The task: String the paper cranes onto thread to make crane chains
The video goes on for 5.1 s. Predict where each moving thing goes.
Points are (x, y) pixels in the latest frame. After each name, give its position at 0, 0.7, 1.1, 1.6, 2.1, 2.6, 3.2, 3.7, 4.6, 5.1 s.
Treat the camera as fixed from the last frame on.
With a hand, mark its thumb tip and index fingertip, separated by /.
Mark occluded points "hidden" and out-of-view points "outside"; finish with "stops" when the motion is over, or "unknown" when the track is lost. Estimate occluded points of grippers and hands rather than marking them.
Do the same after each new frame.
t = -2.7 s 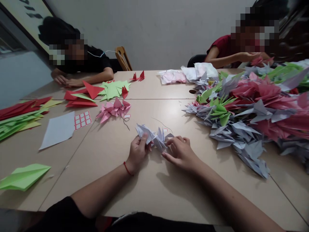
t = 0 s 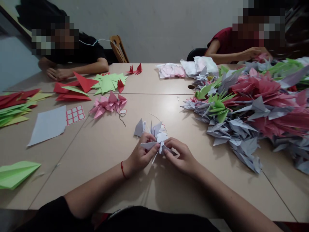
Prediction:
string of white paper cranes: (158, 140) (159, 145) (160, 145) (160, 146) (161, 146) (161, 146) (162, 145) (161, 144) (162, 126) (161, 125)
left hand: (158, 145)/(157, 143) (157, 147)/(159, 155) (156, 146)/(162, 152) (157, 148)/(160, 155) (157, 147)/(160, 155) (160, 150)/(165, 155) (160, 148)/(161, 156) (162, 145)/(165, 151) (162, 127)/(161, 135) (162, 123)/(160, 132)
right hand: (165, 150)/(165, 155) (164, 145)/(161, 154) (166, 147)/(165, 158) (164, 149)/(163, 158) (167, 148)/(166, 158) (164, 150)/(162, 156) (164, 149)/(165, 157) (164, 147)/(162, 154) (165, 125)/(162, 132) (166, 126)/(166, 134)

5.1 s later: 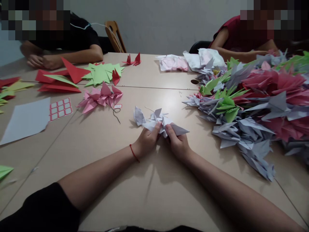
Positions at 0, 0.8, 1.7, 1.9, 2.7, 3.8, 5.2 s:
left hand: (163, 121)/(161, 133) (162, 122)/(167, 130) (161, 120)/(164, 127) (162, 123)/(160, 133) (163, 125)/(159, 135) (161, 127)/(161, 137) (158, 119)/(156, 131)
right hand: (167, 125)/(167, 134) (168, 124)/(162, 133) (165, 127)/(160, 132) (167, 125)/(162, 128) (167, 125)/(167, 138) (167, 125)/(162, 130) (174, 122)/(174, 133)

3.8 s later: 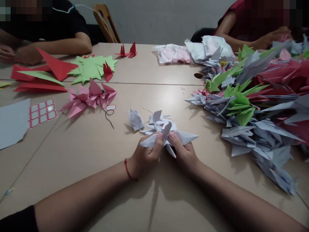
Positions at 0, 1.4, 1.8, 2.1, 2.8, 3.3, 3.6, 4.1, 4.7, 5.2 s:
string of white paper cranes: (165, 134) (165, 130) (166, 129) (167, 128) (171, 131) (165, 135) (165, 139) (165, 142) stops
left hand: (163, 135)/(162, 147) (158, 126)/(156, 141) (144, 120)/(150, 140) (156, 123)/(155, 144) (165, 127)/(158, 145) (167, 134)/(160, 149) (169, 138)/(160, 152) (164, 140)/(159, 154) (166, 138)/(159, 157) (164, 136)/(159, 154)
right hand: (170, 133)/(164, 139) (178, 129)/(179, 142) (191, 122)/(185, 142) (191, 121)/(184, 139) (191, 124)/(183, 142) (171, 132)/(173, 145) (172, 136)/(175, 150) (171, 141)/(175, 155) (169, 137)/(173, 151) (169, 139)/(172, 151)

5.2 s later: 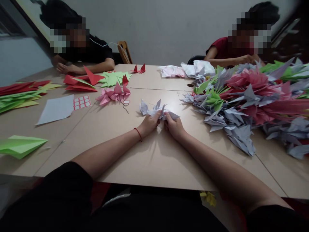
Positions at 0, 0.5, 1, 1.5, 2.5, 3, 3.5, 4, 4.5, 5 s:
left hand: (161, 109)/(158, 122) (161, 109)/(158, 123) (161, 110)/(158, 122) (160, 110)/(158, 122) (160, 110)/(158, 121) (160, 109)/(158, 121) (161, 112)/(157, 123) (158, 106)/(159, 122) (151, 101)/(153, 114) (160, 107)/(163, 114)
right hand: (164, 111)/(166, 122) (164, 111)/(166, 121) (165, 111)/(165, 120) (165, 111)/(165, 119) (165, 110)/(165, 119) (163, 112)/(164, 121) (165, 110)/(166, 119) (175, 104)/(170, 119) (183, 101)/(173, 119) (162, 122)/(162, 119)

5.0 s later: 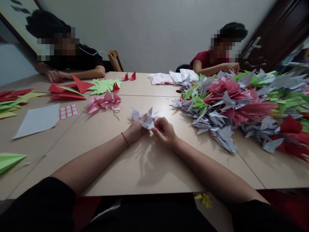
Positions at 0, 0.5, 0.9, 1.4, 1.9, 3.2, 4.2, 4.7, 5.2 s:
string of white paper cranes: (148, 121) (152, 118) (152, 114) (151, 115) (151, 115) (154, 118) (154, 122) (156, 116) (153, 117)
single white paper crane: (135, 114) (135, 114) (135, 114) (135, 114) (135, 114) (142, 109) (144, 110) stops
left hand: (150, 113)/(154, 120) (146, 109)/(155, 120) (156, 121)/(153, 122) (155, 121)/(152, 123) (155, 119)/(152, 123) (143, 111)/(143, 115) (147, 111)/(145, 117) (149, 113)/(145, 114) (147, 114)/(143, 114)
right hand: (152, 128)/(153, 125) (154, 123)/(153, 118) (154, 120)/(158, 115) (156, 120)/(158, 124) (155, 120)/(158, 125) (160, 113)/(163, 116) (157, 127)/(160, 125) (161, 118)/(165, 121) (161, 122)/(164, 123)

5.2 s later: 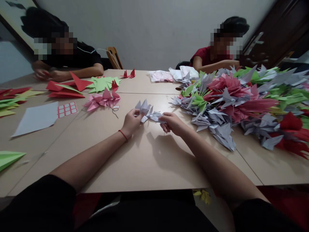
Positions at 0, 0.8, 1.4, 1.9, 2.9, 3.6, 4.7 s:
left hand: (145, 112)/(142, 112) (155, 120)/(158, 119) (144, 111)/(145, 117) (145, 112)/(143, 121) (151, 116)/(149, 121) (147, 114)/(144, 126) (149, 113)/(148, 126)
right hand: (159, 120)/(162, 121) (153, 116)/(158, 125) (151, 119)/(159, 126) (145, 126)/(150, 131) (161, 116)/(160, 117) (160, 113)/(162, 122) (155, 114)/(156, 126)

